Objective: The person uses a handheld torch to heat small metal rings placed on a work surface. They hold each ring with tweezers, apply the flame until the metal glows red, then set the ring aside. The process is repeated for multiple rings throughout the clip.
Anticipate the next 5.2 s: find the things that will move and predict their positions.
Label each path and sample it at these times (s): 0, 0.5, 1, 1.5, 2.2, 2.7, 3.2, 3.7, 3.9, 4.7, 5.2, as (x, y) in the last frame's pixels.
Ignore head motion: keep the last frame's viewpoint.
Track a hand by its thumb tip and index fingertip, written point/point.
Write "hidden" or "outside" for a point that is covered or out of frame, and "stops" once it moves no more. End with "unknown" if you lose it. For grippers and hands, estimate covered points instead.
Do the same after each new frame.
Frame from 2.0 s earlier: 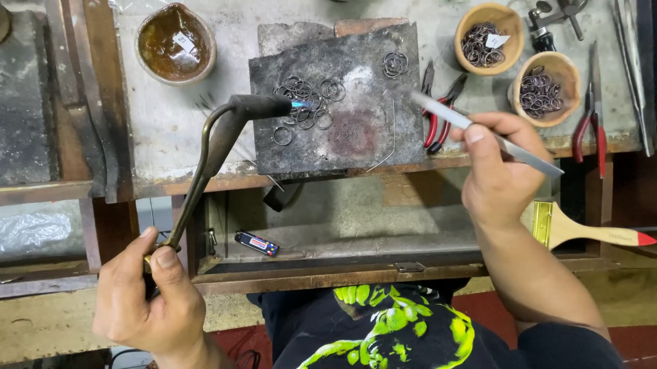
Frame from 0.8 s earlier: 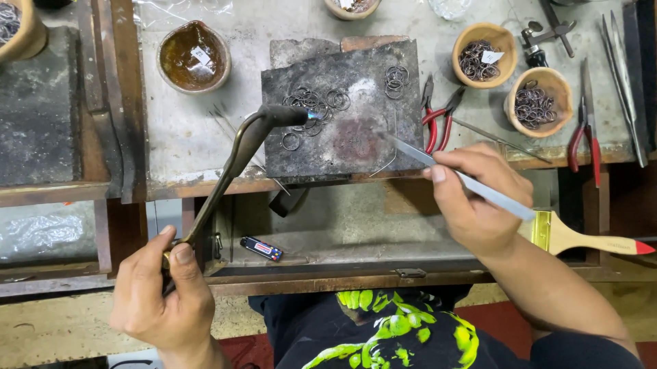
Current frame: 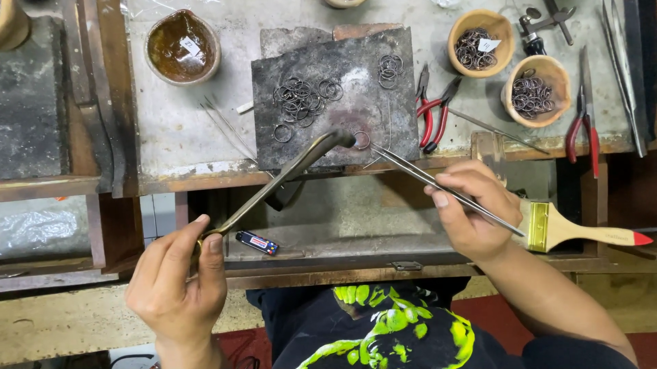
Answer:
handheld gas torch: (273, 186) (265, 185) (249, 179) (262, 183) (271, 175) (269, 188) (275, 188) (266, 177) (281, 172) (278, 186) (277, 185)
long steel tweezers: (446, 190) (439, 181) (452, 163) (462, 142) (445, 155) (443, 158) (443, 158) (441, 157) stops
thin solder wire: (390, 141) (390, 141) (390, 141) (397, 147) (389, 170) (392, 176) (392, 177) (389, 172) (390, 174) (391, 171) (391, 165)
left hand: (212, 236)/(203, 221) (204, 241)/(195, 225) (192, 239)/(181, 222) (198, 241)/(188, 224) (219, 225)/(204, 217) (217, 237)/(203, 232) (219, 238)/(205, 230) (213, 228)/(201, 218) (226, 220)/(214, 209) (217, 238)/(205, 223) (216, 237)/(204, 220)
right hand: (439, 192)/(440, 176) (431, 182)/(430, 172) (444, 161)/(450, 149) (466, 142)/(460, 134) (447, 153)/(443, 147) (446, 156)/(441, 149) (445, 156)/(440, 150) (443, 156)/(440, 149) (444, 154)/(439, 149) (445, 154)/(441, 149) (446, 152)/(444, 146)

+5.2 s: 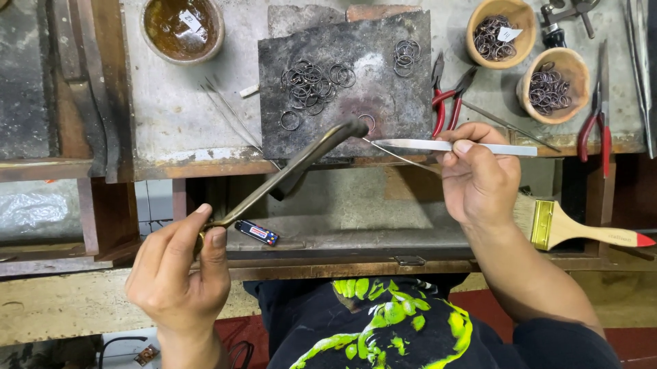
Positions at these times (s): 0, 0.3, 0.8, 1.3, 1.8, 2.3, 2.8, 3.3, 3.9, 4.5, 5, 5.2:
handheld gas torch: (282, 175) (282, 175) (286, 178) (276, 177) (276, 177) (278, 178) (283, 175) (283, 174) (281, 174) (281, 174) (158, 148) (165, 150)
long steel tweezers: (455, 147) (455, 147) (455, 147) (455, 147) (455, 144) (456, 144) (455, 143) (461, 144) (488, 147) (480, 155) (479, 159) (467, 155)
thin solder wire: (400, 158) (400, 159) (403, 159) (401, 156) (402, 155) (402, 155) (403, 154) (408, 152) (416, 133) (403, 141) stops
left hand: (217, 229)/(204, 210) (218, 227)/(205, 209) (225, 228)/(209, 214) (216, 227)/(203, 213) (213, 230)/(201, 213) (216, 230)/(204, 214) (222, 224)/(209, 208) (222, 226)/(209, 208) (222, 223)/(209, 208) (223, 225)/(208, 208) (130, 242)/(122, 220) (135, 243)/(126, 222)
right hand: (459, 146)/(457, 139) (459, 147)/(456, 140) (460, 147)/(456, 140) (459, 146)/(457, 140) (460, 145)/(456, 138) (459, 144)/(457, 137) (459, 144)/(458, 137) (466, 145)/(464, 138) (488, 145)/(489, 139) (479, 155)/(483, 143) (468, 159)/(475, 151) (451, 154)/(456, 143)

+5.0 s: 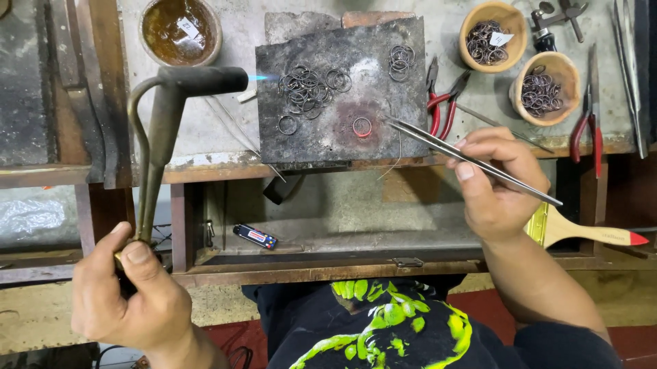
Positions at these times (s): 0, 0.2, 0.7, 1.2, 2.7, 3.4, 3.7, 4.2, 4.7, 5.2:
handheld gas torch: (157, 154) (164, 156) (173, 160) (178, 161) (220, 166) (249, 169) (242, 169) (231, 171) (249, 171) (251, 176)
long steel tweezers: (473, 161) (461, 158) (458, 146) (466, 140) (485, 156) (467, 145) (472, 149) (455, 168) (437, 193) (456, 174)
small metal ring: (361, 126) (361, 126) (361, 122) (371, 133) (373, 129) (362, 127) (362, 127) (377, 115) (368, 135) (367, 137)
left hand: (129, 248)/(121, 226) (135, 249)/(125, 228) (137, 247)/(126, 227) (145, 244)/(134, 225) (171, 239)/(157, 221) (194, 232)/(180, 215) (182, 235)/(171, 219) (174, 242)/(163, 223) (190, 235)/(178, 219) (191, 239)/(179, 222)
right hand: (462, 161)/(469, 153) (446, 157)/(450, 146) (448, 140)/(446, 136) (471, 140)/(461, 135) (476, 160)/(473, 148) (461, 147)/(458, 135) (464, 151)/(463, 143) (441, 166)/(439, 157) (430, 197)/(426, 187) (445, 172)/(443, 163)

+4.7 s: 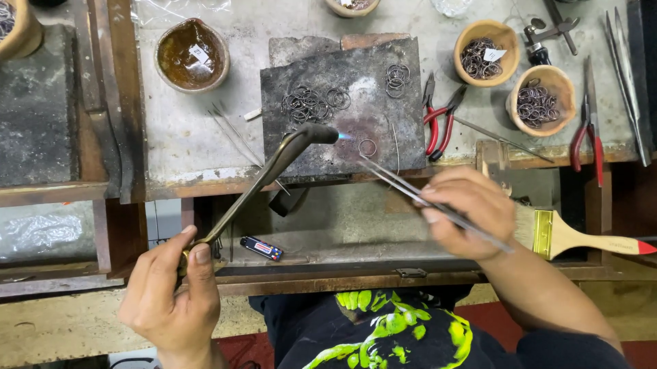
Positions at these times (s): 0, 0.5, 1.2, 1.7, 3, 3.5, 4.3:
handheld gas torch: (255, 184) (257, 190) (271, 208) (278, 217) (280, 216) (281, 216) (250, 210)
long steel tweezers: (435, 204) (452, 185) (453, 152) stops
small metal ring: (368, 149) (367, 151) (365, 156) (368, 162) stops
left hand: (199, 246)/(189, 231) (200, 249)/(189, 234) (202, 264)/(190, 246) (204, 267)/(194, 249) (209, 265)/(199, 246) (210, 265)/(200, 245) (182, 267)/(170, 250)
right hand: (428, 207)/(424, 198) (441, 184)/(439, 175) (457, 151)/(449, 145) stops

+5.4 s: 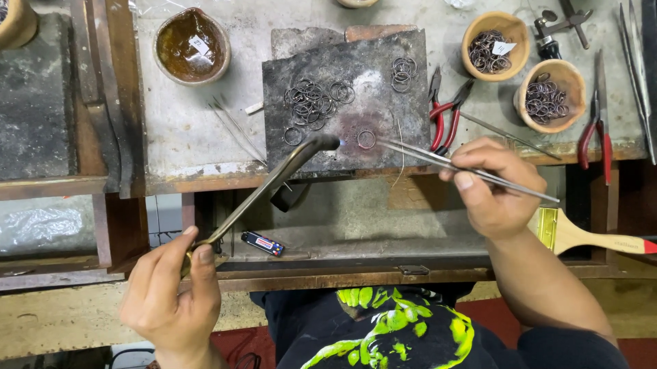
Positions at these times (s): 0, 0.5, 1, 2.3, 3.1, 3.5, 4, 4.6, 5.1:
handheld gas torch: (260, 191) (273, 191) (283, 190) (222, 180) (217, 180) (218, 176) (213, 178) (255, 186) (280, 194)
long steel tweezers: (467, 170) (457, 161) (453, 161) (478, 130) (492, 129) (467, 159) (431, 117) (425, 205) (459, 188)
small metal ring: (365, 139) (366, 141) (364, 143) (399, 84) stops
small metal ring: (340, 91) (340, 91) (340, 91) (340, 91) (340, 91) (340, 91) (340, 91) (360, 139) (357, 140)
left hand: (204, 248)/(191, 234) (223, 235)/(211, 225) (229, 233)/(218, 220) (173, 250)/(162, 234) (170, 248)/(160, 232) (167, 250)/(156, 234) (166, 251)/(155, 235) (199, 242)/(188, 230) (218, 243)/(209, 227)
right hand: (459, 173)/(453, 161) (455, 162)/(449, 155) (451, 161)/(445, 154) (475, 132)/(476, 123) (495, 132)/(492, 122) (443, 156)/(449, 145) (409, 111)/(413, 101) (414, 209)/(416, 200) (449, 189)/(448, 179)

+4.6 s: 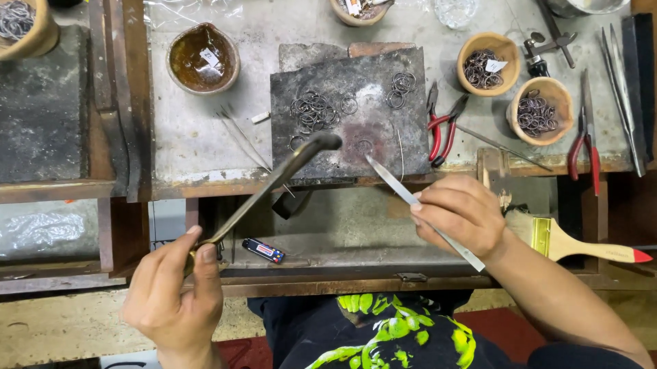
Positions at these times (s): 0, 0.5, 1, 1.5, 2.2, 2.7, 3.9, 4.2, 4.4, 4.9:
handheld gas torch: (261, 192) (285, 200) (258, 187) (272, 194) (264, 192) (259, 198) (263, 193) (276, 192) (269, 187) (249, 186)
long steel tweezers: (424, 211) (456, 195) (457, 173) (411, 218) (458, 164) (458, 156) (469, 195) (483, 169) (481, 165) (477, 158)
left hand: (205, 245)/(195, 233) (224, 246)/(215, 231) (202, 248)/(188, 231) (212, 245)/(202, 231) (207, 248)/(195, 233) (201, 255)/(189, 237) (207, 246)/(195, 231) (219, 240)/(207, 227) (212, 242)/(199, 228) (189, 251)/(179, 234)
right hand: (413, 215)/(416, 206) (447, 196)/(446, 187) (439, 174)/(440, 163) (399, 219)/(402, 212) (439, 163)/(439, 152) (430, 148)/(429, 138) (456, 187)/(461, 178) (475, 163)/(473, 159) (473, 161)/(471, 156) (484, 155)/(479, 153)

